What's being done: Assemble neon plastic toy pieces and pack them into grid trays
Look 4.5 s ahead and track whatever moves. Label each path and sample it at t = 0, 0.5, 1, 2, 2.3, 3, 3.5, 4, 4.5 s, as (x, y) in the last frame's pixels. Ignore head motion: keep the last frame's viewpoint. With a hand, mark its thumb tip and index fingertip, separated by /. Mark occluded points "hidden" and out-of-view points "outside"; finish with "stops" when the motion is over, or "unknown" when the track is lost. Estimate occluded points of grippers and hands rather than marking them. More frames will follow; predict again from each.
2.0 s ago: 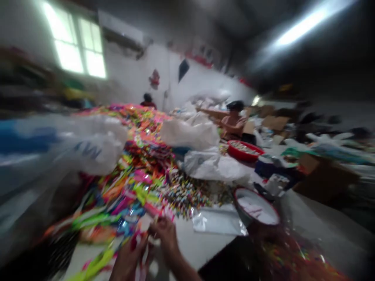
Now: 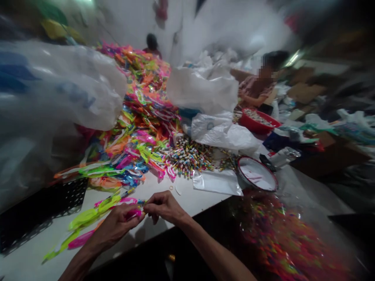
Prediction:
pink plastic toy strip: (131, 215) (138, 207) (117, 216) hidden hidden hidden (95, 235) stops
small gold tube mouthpiece: (143, 213) (145, 208) (147, 203) stops
neon plastic toy strip: hidden hidden hidden (122, 224) (121, 227) (120, 208) hidden hidden hidden
small foil tube mouthpiece: hidden hidden (176, 166) (149, 198) (148, 200) (138, 197) hidden hidden hidden
yellow-green plastic toy strip: hidden hidden hidden hidden hidden hidden hidden (127, 200) (127, 224)
small foil tube mouthpiece: hidden hidden hidden hidden hidden hidden hidden (179, 160) (152, 190)
left hand: (144, 213)/(143, 218) (142, 208)/(140, 215) (128, 204)/(130, 204) (150, 204)/(146, 211) (148, 204)/(144, 212) (132, 207)/(125, 211) (118, 171)/(119, 172) (146, 181)/(141, 190) (155, 197)/(152, 205)
right hand: (144, 208)/(145, 212) (142, 202)/(145, 205) (172, 168)/(174, 170) (152, 192)/(150, 196) (152, 196)/(149, 196) (147, 198)/(147, 186) (173, 178)/(170, 177) (178, 161)/(177, 160) (155, 188)/(152, 189)

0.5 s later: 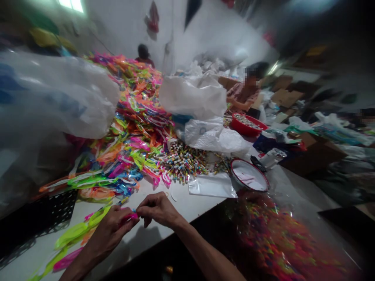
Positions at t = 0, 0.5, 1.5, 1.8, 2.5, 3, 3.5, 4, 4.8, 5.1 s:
pink plastic toy strip: (130, 219) (105, 231) hidden hidden hidden (55, 274) stops
neon plastic toy strip: hidden hidden (113, 239) (112, 243) (111, 222) hidden hidden hidden hidden hidden
small foil tube mouthpiece: hidden (170, 173) (142, 209) (141, 210) (131, 208) hidden hidden hidden hidden hidden
yellow-green plastic toy strip: hidden hidden hidden hidden hidden hidden (118, 213) (118, 239) (112, 249) (112, 250)
small foil tube mouthpiece: hidden hidden hidden hidden hidden hidden (172, 167) (145, 200) (147, 204) (146, 211)
left hand: (135, 220)/(133, 228) (120, 216)/(122, 217) (143, 215)/(139, 223) (141, 215)/(137, 224) (124, 219)/(116, 225) (109, 181)/(110, 183) (138, 190)/(134, 201) (148, 207)/(145, 215) (148, 211)/(148, 218) (148, 209)/(149, 223)
right hand: (135, 213)/(138, 216) (166, 175)/(168, 177) (145, 202)/(143, 207) (145, 206)/(142, 206) (141, 209)/(140, 196) (167, 185)/(164, 184) (171, 168)/(170, 167) (148, 198)/(145, 198) (151, 202)/(147, 200) (150, 210)/(146, 209)

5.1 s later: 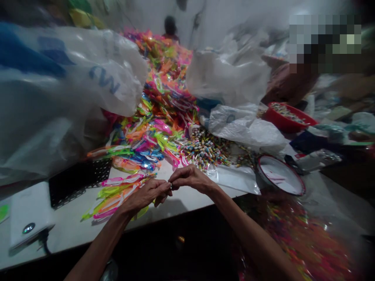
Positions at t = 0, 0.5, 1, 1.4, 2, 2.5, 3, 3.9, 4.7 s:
yellow-green plastic toy strip: (144, 208) (125, 192) (125, 192) hidden hidden hidden hidden hidden hidden
small foil tube mouthpiece: (171, 186) (158, 178) hidden hidden hidden hidden hidden hidden hidden
orange plastic toy strip: hidden hidden hidden (145, 155) (151, 194) (151, 195) (149, 197) hidden (123, 177)
small foil tube mouthpiece: hidden hidden (197, 158) (182, 155) (169, 179) (171, 183) (168, 188) hidden hidden
neon plastic toy strip: hidden hidden hidden hidden hidden hidden hidden (136, 155) (155, 180)
small foil tube mouthpiece: hidden hidden hidden hidden hidden hidden hidden (183, 161) (168, 169)
left hand: (172, 184)/(172, 196) (143, 175)/(144, 174) (131, 161)/(133, 161) (150, 157)/(151, 157) (168, 184)/(167, 193) (167, 187)/(168, 195) (170, 191)/(163, 200) (139, 158)/(142, 157) (164, 182)/(167, 180)
right hand: (175, 185)/(171, 184) (166, 182)/(164, 176) (201, 162)/(196, 163) (181, 157)/(181, 159) (173, 180)/(170, 180) (174, 180)/(173, 185) (168, 189)/(166, 191) (184, 162)/(182, 163) (171, 167)/(168, 172)

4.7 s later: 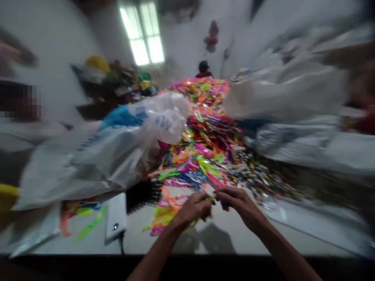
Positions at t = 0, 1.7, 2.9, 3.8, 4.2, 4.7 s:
blue plastic toy strip: hidden (197, 176) (215, 201) (215, 212) (207, 215) hidden
small pink tube mouthpiece: hidden (241, 187) (226, 196) (223, 210) (215, 215) hidden
left hand: (211, 208)/(215, 207) (195, 181)/(200, 179) (220, 202)/(219, 207) (220, 216)/(221, 214) (210, 217)/(208, 219) (220, 182)/(226, 182)
right hand: (218, 193)/(215, 198) (243, 188)/(240, 189) (230, 194)/(225, 196) (227, 211)/(222, 211) (224, 213)/(219, 214) (237, 183)/(238, 184)

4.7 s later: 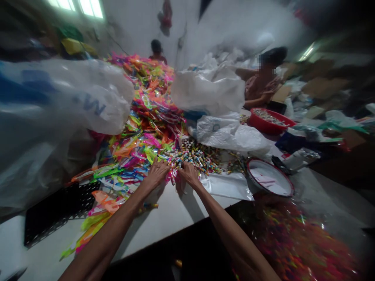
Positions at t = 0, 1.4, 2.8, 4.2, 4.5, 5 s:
neon plastic toy strip: (166, 169) (164, 200) hidden hidden hidden hidden
small foil tube mouthpiece: (181, 165) (174, 196) hidden hidden hidden hidden
pink plastic toy strip: hidden hidden (171, 173) (154, 230) (152, 228) (149, 215)
small blue tube mouthpiece: hidden hidden hidden (174, 198) (175, 201) (165, 203)
left hand: (166, 170)/(171, 170) (171, 198)/(169, 197) (168, 167)/(171, 167) (170, 210)/(173, 212) (172, 201)/(172, 217) (161, 205)/(156, 217)
right hand: (180, 168)/(181, 169) (176, 198)/(171, 196) (178, 168)/(176, 169) (180, 194)/(179, 190) (180, 198)/(177, 195) (172, 199)/(169, 193)

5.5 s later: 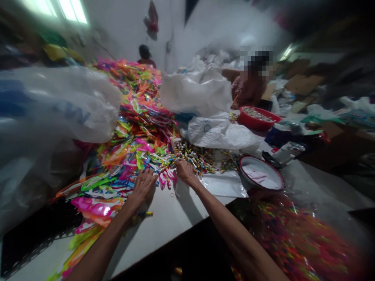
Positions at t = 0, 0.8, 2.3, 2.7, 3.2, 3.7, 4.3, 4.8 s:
blue plastic toy strip: (148, 192) (147, 219) hidden hidden hidden hidden hidden hidden
small foil tube mouthpiece: (178, 162) (167, 195) hidden hidden hidden hidden hidden hidden
pink plastic toy strip: (163, 181) (163, 181) (163, 180) (157, 194) (148, 204) (144, 232) (153, 234) (121, 217)
small foil tube mouthpiece: hidden hidden hidden hidden (166, 165) (162, 199) (166, 213) hidden
right hand: (179, 167)/(175, 167) (167, 200)/(166, 193) (165, 184)/(166, 179) (162, 207)/(158, 205) (164, 168)/(164, 170) (167, 197)/(161, 197) (171, 220)/(165, 217) (174, 177)/(175, 174)

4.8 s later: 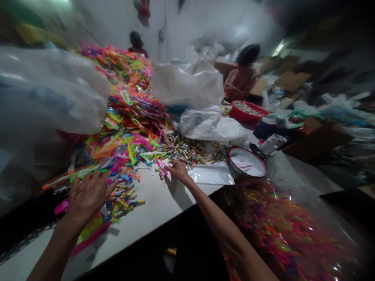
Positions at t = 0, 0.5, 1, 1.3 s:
pink plastic toy strip: (112, 205) (85, 193) stops
pink plastic toy strip: (163, 169) (164, 175) (132, 166) (140, 216)
small yellow tube mouthpiece: hidden hidden (157, 171) (154, 182)
right hand: (166, 168)/(167, 165) (168, 173)/(169, 173) (161, 173)/(160, 172) (156, 183)/(154, 177)

